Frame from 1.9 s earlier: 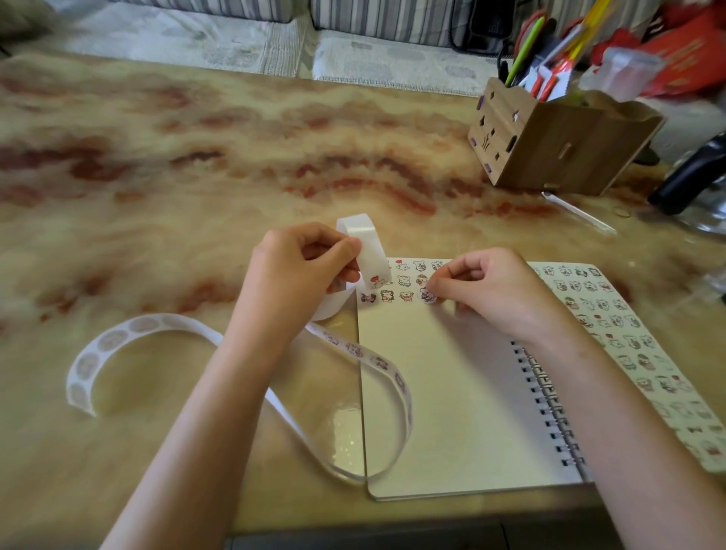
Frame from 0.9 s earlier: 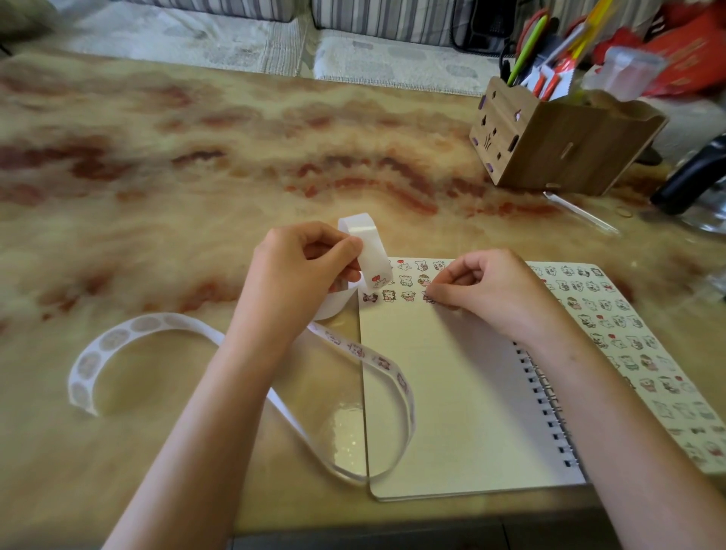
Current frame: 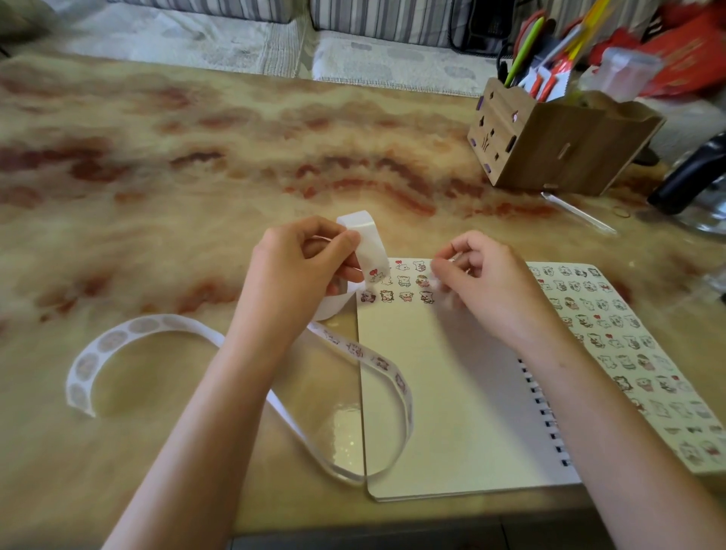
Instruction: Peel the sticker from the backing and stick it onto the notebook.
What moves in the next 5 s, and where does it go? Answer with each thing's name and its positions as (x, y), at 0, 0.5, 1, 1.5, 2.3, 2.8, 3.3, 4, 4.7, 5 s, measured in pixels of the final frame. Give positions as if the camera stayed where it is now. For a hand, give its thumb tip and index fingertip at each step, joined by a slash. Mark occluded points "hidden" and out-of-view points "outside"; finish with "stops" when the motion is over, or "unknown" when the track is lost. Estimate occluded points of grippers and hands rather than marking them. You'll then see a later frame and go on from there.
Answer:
round cartoon sticker with red heart: (375, 274) (385, 271) (390, 266) (391, 268) (454, 280) (450, 294) stops
left hand: (350, 234)/(359, 243) (359, 227)/(366, 238) (380, 247)/(384, 257) (378, 247)/(383, 260) (361, 244)/(372, 256) stops
right hand: (431, 258)/(432, 260) (383, 265)/(387, 258) (392, 259)/(392, 252) (391, 261)/(395, 258) (448, 268)/(451, 270) (443, 281)/(447, 286) (440, 284)/(444, 290) (436, 287)/(445, 290) (433, 282)/(452, 280) (435, 282)/(452, 278)

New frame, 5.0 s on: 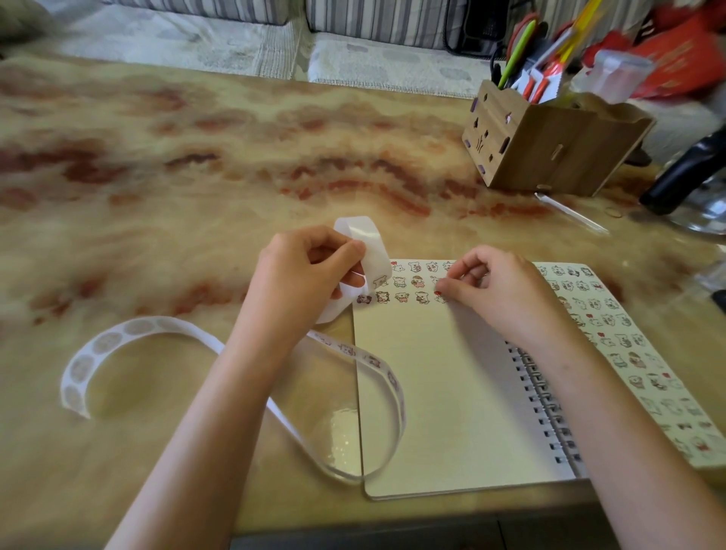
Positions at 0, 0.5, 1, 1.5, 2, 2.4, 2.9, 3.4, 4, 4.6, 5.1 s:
round cartoon sticker: (380, 280) (382, 272) (386, 270) (390, 263) (391, 265) (389, 269) (447, 264) (463, 295) (461, 296) stops
left hand: (355, 242)/(366, 256) (359, 233)/(367, 245) (367, 224)/(376, 244) (380, 245)/(384, 254) (383, 247)/(387, 259) (379, 248)/(383, 262) (369, 243)/(374, 258) stops
right hand: (430, 282)/(446, 278) (433, 243)/(429, 248) (388, 263)/(393, 251) (393, 258)/(395, 252) (397, 260)/(396, 255) (395, 261)/(398, 260) (442, 263)/(447, 260) (458, 282)/(463, 287) (454, 287)/(457, 291) (449, 290)/(457, 291) (465, 279)/(470, 272)

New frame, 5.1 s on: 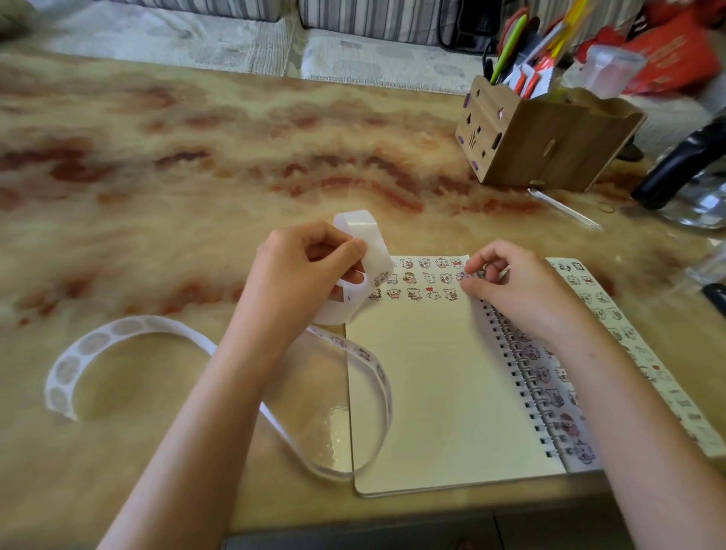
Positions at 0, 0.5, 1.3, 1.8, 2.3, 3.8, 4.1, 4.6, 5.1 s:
round cartoon sticker: (381, 278) (381, 275) (382, 270) (385, 264) (385, 268) (470, 293) stops
left hand: (359, 239)/(365, 253) (361, 235)/(369, 250) (360, 225)/(368, 245) (381, 244)/(385, 259) (380, 245)/(385, 261) (361, 241)/(365, 261) stops
right hand: (457, 275)/(463, 269) (460, 264)/(463, 263) (379, 264)/(384, 254) (388, 259)/(388, 252) (390, 261)/(391, 258) (462, 279)/(466, 286) (464, 280)/(467, 285) (467, 282)/(467, 285) (460, 284)/(479, 263)

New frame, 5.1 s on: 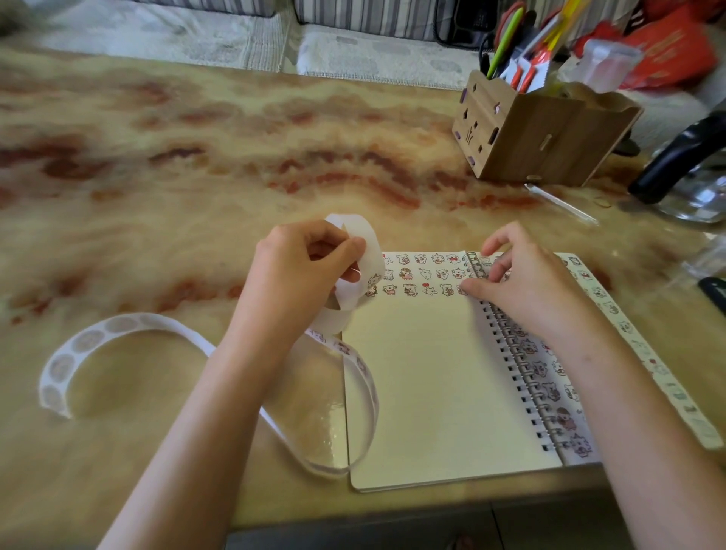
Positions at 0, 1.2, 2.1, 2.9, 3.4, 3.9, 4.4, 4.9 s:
long white sticker backing strip: (336, 345) (336, 344) (338, 341) (337, 343) (337, 347) (314, 345) stops
round cartoon sticker: (372, 280) (373, 279) (368, 258) (366, 258) (361, 260) (362, 294) (351, 305) (352, 308)
round red-accented cartoon sticker: hidden hidden hidden hidden (368, 284) (327, 267) (334, 270) (334, 271)
left hand: (357, 236)/(361, 253) (355, 233)/(359, 250) (354, 221)/(365, 245) (363, 236)/(367, 251) (352, 237)/(358, 253) (304, 229)/(310, 240) (309, 229)/(317, 241) (308, 228)/(317, 242)
right hand: (457, 279)/(476, 258) (460, 262)/(477, 249) (370, 257)/(372, 248) (368, 253)/(373, 248) (366, 258)/(367, 254) (364, 291)/(366, 292) (352, 297)/(354, 303) (353, 300)/(353, 305)

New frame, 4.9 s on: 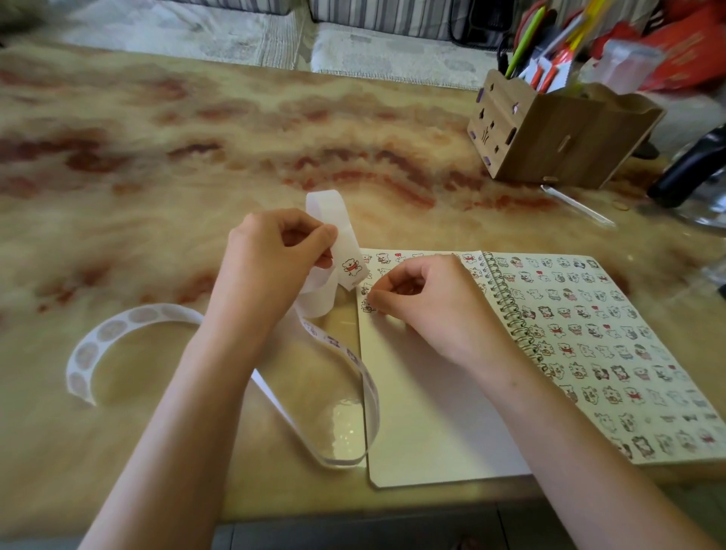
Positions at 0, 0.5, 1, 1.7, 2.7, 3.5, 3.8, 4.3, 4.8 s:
round red-accented cartoon sticker: (352, 268) (353, 268) (361, 262) (368, 251) (372, 255) (371, 259) (371, 256) (401, 281) (391, 301)
left hand: (327, 225)/(335, 238) (331, 227)/(339, 240) (337, 220)/(345, 230) (352, 204)/(364, 237) (367, 226)/(372, 245) (364, 231)/(369, 252) (359, 225)/(362, 248) (342, 224)/(348, 244) (342, 223)/(348, 243)
right hand: (370, 298)/(369, 303) (366, 294)/(380, 280) (380, 286)/(381, 283) (373, 247)/(369, 239) (378, 249)/(376, 246) (379, 253)/(379, 248) (373, 250)/(376, 250) (399, 280)/(402, 283) (388, 294)/(392, 300)

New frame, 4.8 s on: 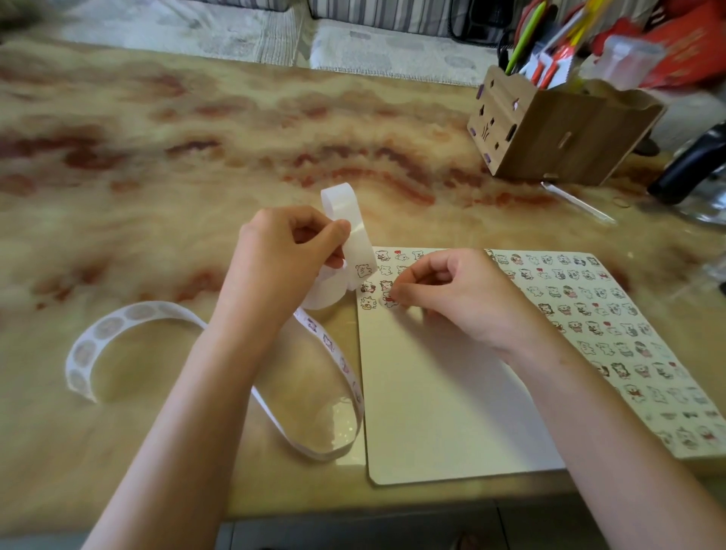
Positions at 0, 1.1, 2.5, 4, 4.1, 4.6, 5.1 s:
round cartoon sticker: (363, 271) (364, 270) (378, 243) stops
left hand: (342, 220)/(347, 240) (343, 220)/(348, 241) (355, 190)/(365, 231) (374, 225)/(380, 238) (374, 225)/(380, 238) (375, 227)/(384, 244) (363, 222)/(370, 242)
right hand: (388, 292)/(392, 297) (384, 295)/(396, 280) (382, 239)/(381, 231) (390, 240)/(391, 239) (391, 240)/(391, 238) (387, 242)/(390, 240) (388, 235)/(391, 241)

